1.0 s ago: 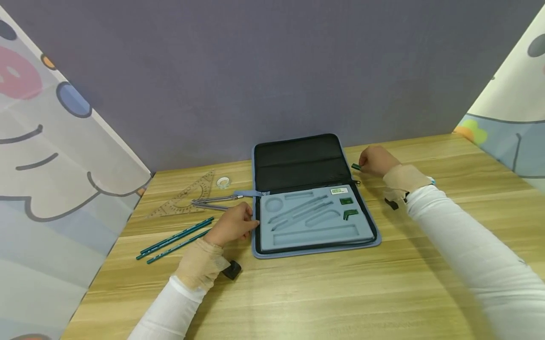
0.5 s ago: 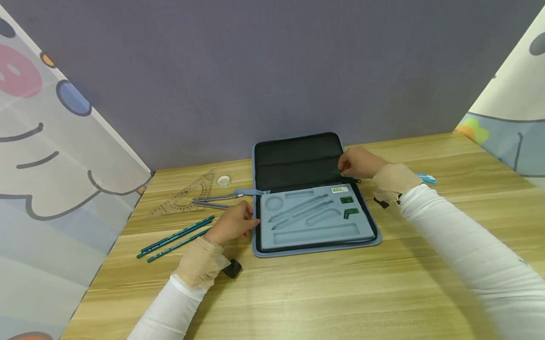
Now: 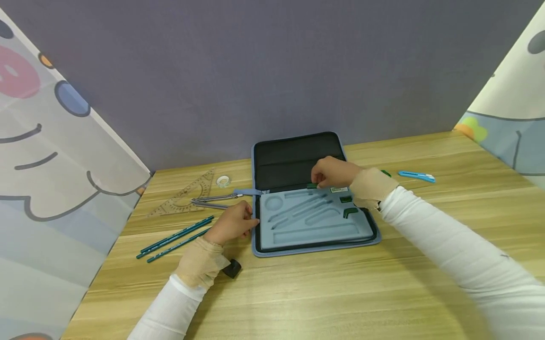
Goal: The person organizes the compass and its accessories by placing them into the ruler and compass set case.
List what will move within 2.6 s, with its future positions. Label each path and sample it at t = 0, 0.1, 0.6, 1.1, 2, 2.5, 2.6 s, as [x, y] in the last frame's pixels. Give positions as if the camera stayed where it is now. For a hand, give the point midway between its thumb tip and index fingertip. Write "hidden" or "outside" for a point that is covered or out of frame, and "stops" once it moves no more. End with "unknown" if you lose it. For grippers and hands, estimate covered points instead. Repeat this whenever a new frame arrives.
long green lead case: [313, 186] [310, 189] [304, 193] stops
right hand: [318, 188] [314, 190] [308, 194] [307, 195] [310, 189] [347, 173] [357, 172]

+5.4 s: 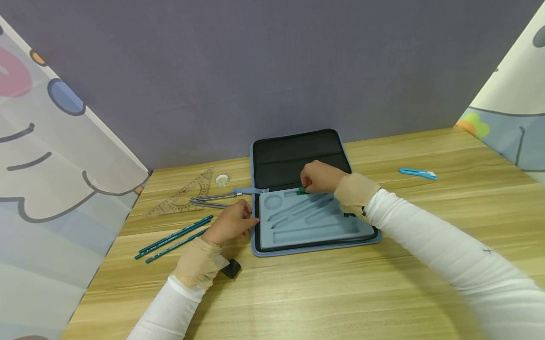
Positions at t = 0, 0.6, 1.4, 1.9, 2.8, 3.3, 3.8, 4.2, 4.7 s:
short green cap: [301, 190] [289, 193] stops
right hand: [306, 191] [291, 196] [290, 197] [291, 196] [287, 190] [291, 194] [310, 184] [339, 180] [377, 177]

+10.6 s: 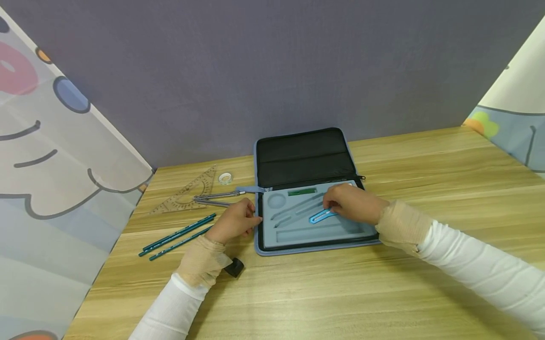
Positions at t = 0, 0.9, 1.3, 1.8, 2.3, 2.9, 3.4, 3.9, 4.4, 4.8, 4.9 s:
silver-grey drafting pen: [213, 203] [213, 203] [213, 203] [213, 203] [213, 203] [213, 203] [213, 203] [213, 203] [213, 203] [228, 205] [227, 205]
left hand: [257, 219] [257, 219] [256, 219] [256, 220] [255, 221] [256, 222] [253, 217] [225, 207] [220, 205] stops
right hand: [331, 213] [332, 212] [332, 213] [338, 208] [372, 191] [370, 199] [374, 202] stops

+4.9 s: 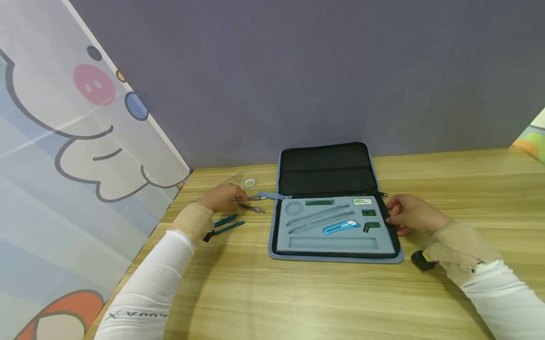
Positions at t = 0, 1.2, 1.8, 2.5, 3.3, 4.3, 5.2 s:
silver-grey drafting pen: [246, 207] [249, 203] [273, 205] [303, 210] [326, 216] stops
left hand: [240, 207] [242, 209] [259, 207] [291, 219] [312, 225] [323, 224] [324, 220]

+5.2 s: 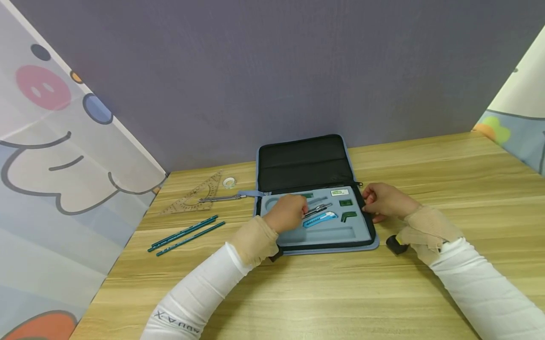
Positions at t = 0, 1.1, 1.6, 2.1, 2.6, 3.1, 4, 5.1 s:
silver-grey compass arm: [223, 198] [223, 198] [223, 198] [223, 198] [223, 198] [230, 197] [230, 195] [278, 196]
left hand: [304, 215] [302, 216] [288, 209] [234, 201] [217, 198] [219, 201] [219, 197] [266, 202]

